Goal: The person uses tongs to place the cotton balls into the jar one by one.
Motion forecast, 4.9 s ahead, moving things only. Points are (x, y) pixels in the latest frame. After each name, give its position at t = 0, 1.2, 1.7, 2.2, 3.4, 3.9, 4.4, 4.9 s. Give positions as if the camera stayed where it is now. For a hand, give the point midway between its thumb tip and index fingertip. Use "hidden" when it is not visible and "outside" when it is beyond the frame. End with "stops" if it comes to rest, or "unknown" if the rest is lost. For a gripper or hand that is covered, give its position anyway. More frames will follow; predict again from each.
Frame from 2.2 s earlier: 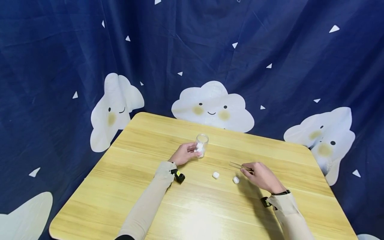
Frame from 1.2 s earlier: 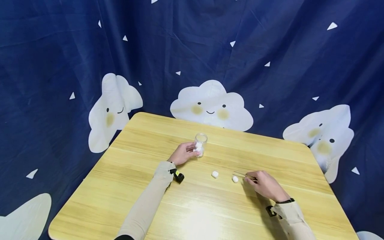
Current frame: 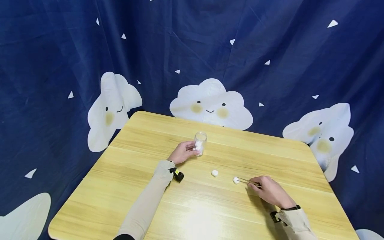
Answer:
metal tongs: (248, 182) (245, 179) (243, 173) (242, 167) (235, 154) (231, 146) (226, 142) (222, 137)
white cotton ball: (236, 180) (233, 177) (231, 172) (230, 166) (224, 153) (219, 146) (215, 141) (211, 136)
right hand: (248, 188) (244, 182) (242, 177) (240, 171) (234, 157) (229, 150) (225, 145) (221, 141)

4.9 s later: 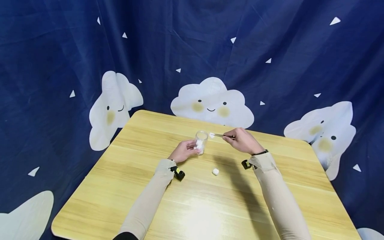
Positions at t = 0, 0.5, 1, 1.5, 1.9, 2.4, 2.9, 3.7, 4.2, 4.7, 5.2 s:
metal tongs: (223, 136) (219, 135) (215, 135) (214, 137) (214, 137) (214, 137) (214, 137) (214, 138) (214, 138) (217, 140) (224, 151)
white cotton ball: (212, 135) (207, 134) (204, 135) (203, 136) (203, 136) (203, 136) (203, 136) (203, 136) (202, 142) hidden hidden
right hand: (222, 139) (217, 138) (213, 139) (212, 140) (213, 141) (213, 141) (213, 142) (213, 142) (212, 142) (218, 146) (223, 155)

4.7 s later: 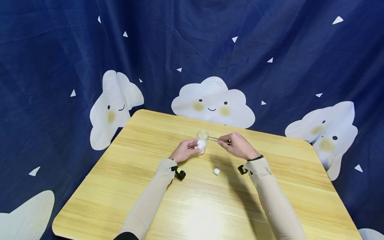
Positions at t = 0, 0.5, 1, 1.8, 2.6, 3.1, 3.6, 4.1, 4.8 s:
metal tongs: (218, 140) (225, 151) (231, 160) (230, 171) (230, 173) (229, 172) (228, 171) (227, 167) (224, 159)
white cotton ball: (217, 171) (217, 171) (217, 171) (217, 171) (217, 171) (217, 171) (216, 170) (214, 166) (212, 158)
right hand: (219, 145) (224, 155) (230, 165) (232, 176) (230, 178) (229, 177) (228, 175) (227, 171) (224, 162)

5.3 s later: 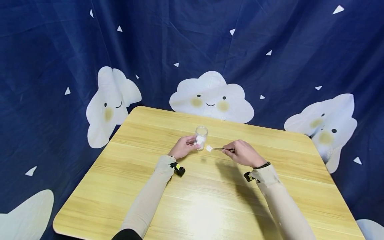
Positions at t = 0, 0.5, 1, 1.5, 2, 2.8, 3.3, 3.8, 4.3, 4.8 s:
metal tongs: (222, 149) (221, 141) (222, 133) (219, 130) (215, 131) (214, 132) (214, 132) (216, 131) (222, 128) (232, 131)
white cotton ball: (209, 148) (208, 141) (209, 132) (207, 128) (203, 129) (202, 132) (202, 138) hidden hidden hidden
right hand: (221, 152) (220, 145) (222, 137) (218, 132) (214, 134) (214, 136) (217, 137) (217, 136) (221, 133) (231, 135)

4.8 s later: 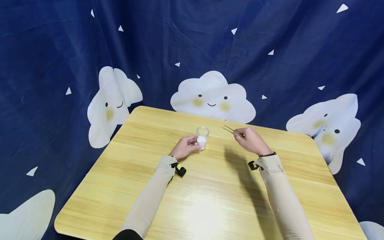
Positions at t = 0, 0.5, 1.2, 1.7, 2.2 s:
metal tongs: (233, 131) (240, 136) (245, 142) (245, 148) (245, 151)
right hand: (232, 135) (241, 143) (247, 149) (247, 156) (247, 159)

